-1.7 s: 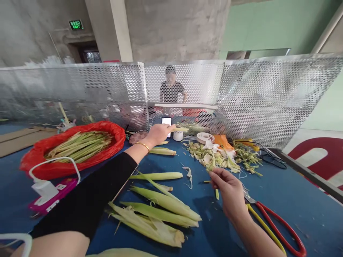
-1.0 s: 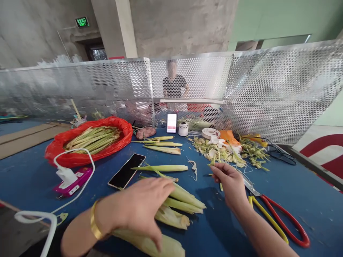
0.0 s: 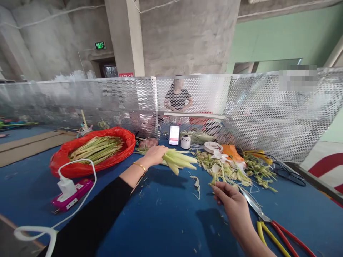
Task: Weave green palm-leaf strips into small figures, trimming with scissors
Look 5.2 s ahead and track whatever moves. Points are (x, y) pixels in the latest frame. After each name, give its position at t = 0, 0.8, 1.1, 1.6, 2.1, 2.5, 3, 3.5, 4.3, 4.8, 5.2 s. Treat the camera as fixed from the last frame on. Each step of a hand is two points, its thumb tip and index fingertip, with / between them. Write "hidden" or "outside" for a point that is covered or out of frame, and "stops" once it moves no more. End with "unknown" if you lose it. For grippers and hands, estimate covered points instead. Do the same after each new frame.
bunch of broad pale green leaves: (174, 158) (163, 157) stops
small folded green leaf piece: (214, 183) (196, 195) (197, 196) (198, 196) (197, 194) (197, 196) (197, 193) (198, 193) (198, 193) (199, 192) (199, 197)
left hand: (163, 160)/(168, 158) (199, 196)/(196, 200) (197, 198)/(196, 202) (198, 198)/(197, 200) (199, 198)/(198, 200) (197, 203)/(195, 202) (195, 195)/(196, 198) (197, 196)/(197, 198) (197, 197)/(197, 200) (201, 197)/(199, 199) (200, 199)/(198, 202)
right hand: (211, 185)/(212, 186) (195, 198)/(199, 200) (195, 199)/(200, 204) (197, 199)/(200, 201) (197, 198)/(199, 200) (195, 201)/(197, 201) (199, 191)/(199, 197) (196, 198)/(197, 204) (195, 197)/(199, 207) (196, 194)/(199, 202) (200, 194)/(206, 207)

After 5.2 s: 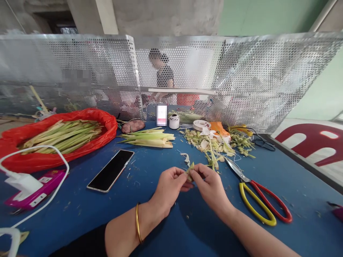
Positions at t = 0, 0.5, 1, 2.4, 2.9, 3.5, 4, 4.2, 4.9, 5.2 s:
scissors with red and yellow handles: (252, 188) (252, 188) (252, 188) (263, 204) (211, 201) (212, 204) (211, 203) (209, 202) (202, 207) (202, 207)
small folded green leaf piece: (190, 172) (189, 173) (189, 169) (184, 164) (187, 167) (190, 169) (189, 169) (186, 171) (175, 163) (175, 164)
left hand: (190, 174)/(189, 177) (187, 175)/(185, 177) (188, 172)/(187, 176) (184, 166)/(183, 167) (189, 171)/(188, 173) (190, 172)/(186, 172) (189, 170)/(186, 171) (189, 170)/(186, 171) (176, 159)/(175, 162) (175, 160)/(175, 163)
right hand: (190, 169)/(196, 180) (188, 171)/(193, 180) (187, 176)/(189, 176) (248, 214)/(242, 192) (206, 210)/(203, 185) (204, 210)/(202, 191) (203, 207)/(200, 191) (201, 205)/(199, 190) (200, 189)/(193, 191) (186, 149)/(180, 148)

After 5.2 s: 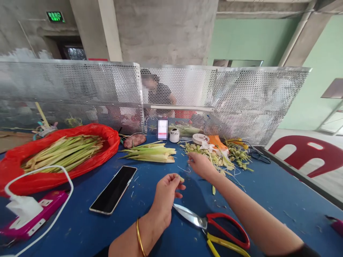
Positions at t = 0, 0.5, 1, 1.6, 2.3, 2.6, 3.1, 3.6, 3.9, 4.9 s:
small folded green leaf piece: (181, 180) (192, 189) (190, 186) (192, 188) (195, 188) (199, 190) (209, 178) (234, 166) (234, 164) (196, 182)
woven leaf figure with long strip ends: (213, 184) (213, 184) (213, 184) (213, 184) (213, 184) (213, 184) (213, 184) (217, 173) (209, 166) (190, 179)
thin white string: (237, 181) (237, 181) (240, 179) (245, 182) (290, 215) (287, 218) (265, 201) stops
left hand: (181, 175)/(181, 178) (195, 185)/(193, 188) (193, 181)/(189, 186) (197, 184)/(192, 188) (201, 186)/(195, 190) (205, 188)/(198, 191) (215, 177)/(211, 178) (215, 170)/(219, 171) (206, 169)/(208, 167) (191, 186)/(192, 173)
right hand: (190, 163)/(184, 162) (190, 190)/(193, 195) (239, 174)/(243, 177) (249, 184)/(252, 184) outside/(337, 223) (304, 194)/(298, 195) (207, 179)/(204, 184) (235, 164)/(233, 170) (237, 163)/(232, 168) (198, 184)/(198, 191)

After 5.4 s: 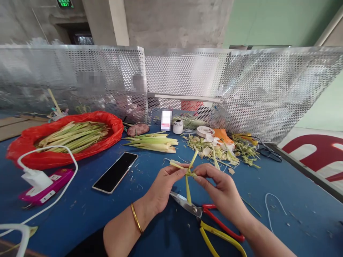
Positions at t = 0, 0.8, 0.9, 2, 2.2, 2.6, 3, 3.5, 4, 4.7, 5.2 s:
small folded green leaf piece: (193, 174) (200, 168) (200, 171) (195, 171) (193, 173) (192, 175) (192, 177) hidden hidden hidden hidden
woven leaf figure with long strip ends: (188, 171) (191, 179) (188, 178) (186, 173) (189, 175) (188, 176) (188, 178) (185, 177) (191, 183) stops
left hand: (187, 170)/(190, 166) (192, 173)/(194, 174) (189, 171)/(193, 174) (189, 171)/(187, 168) (194, 176)/(193, 173) (195, 176)/(194, 174) (194, 176)/(194, 176) (193, 177)/(192, 178) (195, 179)/(196, 182) (198, 181)/(195, 181) (197, 181)/(194, 182)
right hand: (197, 176)/(197, 182) (201, 170)/(199, 176) (201, 170)/(198, 175) (197, 172)/(195, 177) (196, 174)/(192, 175) (196, 174)/(194, 180) (194, 176)/(193, 180) (192, 183)/(185, 187) (196, 178)/(196, 182) (193, 175)/(197, 180) (192, 176)/(199, 181)

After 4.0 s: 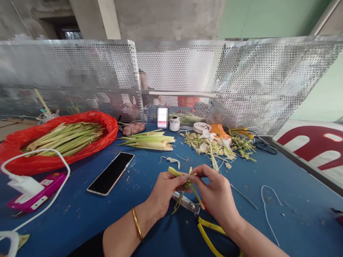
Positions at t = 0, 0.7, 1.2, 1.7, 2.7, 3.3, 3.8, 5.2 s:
left hand: (192, 176)/(193, 180) (194, 178)/(192, 178) (193, 179)/(191, 180) (193, 179)/(189, 177) (182, 163)/(190, 175) (194, 177)/(190, 177) (194, 182)/(186, 178) (191, 180)/(188, 177)

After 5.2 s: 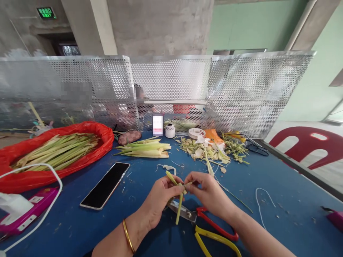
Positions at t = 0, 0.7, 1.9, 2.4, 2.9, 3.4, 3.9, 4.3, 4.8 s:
woven leaf figure with long strip ends: (181, 188) (179, 186) (171, 164) (170, 166) (175, 172) (175, 171) (178, 178) (183, 181) (171, 168)
thin white string: (257, 196) (257, 196) (197, 162) (183, 169) (187, 177) (184, 168) (182, 176) (186, 177) (175, 170)
left hand: (186, 187)/(183, 184) (185, 182)/(185, 189) (173, 160)/(178, 162) (171, 161)/(173, 163) (178, 168)/(181, 171) (178, 168)/(180, 173) (184, 177)/(183, 184) (188, 180)/(189, 186) (176, 164)/(176, 169)
right hand: (186, 186)/(186, 191) (187, 182)/(183, 185) (210, 153)/(213, 155) (190, 165)/(194, 168) (186, 163)/(191, 169) (185, 161)/(190, 170) (185, 170)/(185, 177) (181, 172)/(188, 179) (182, 173)/(179, 177)

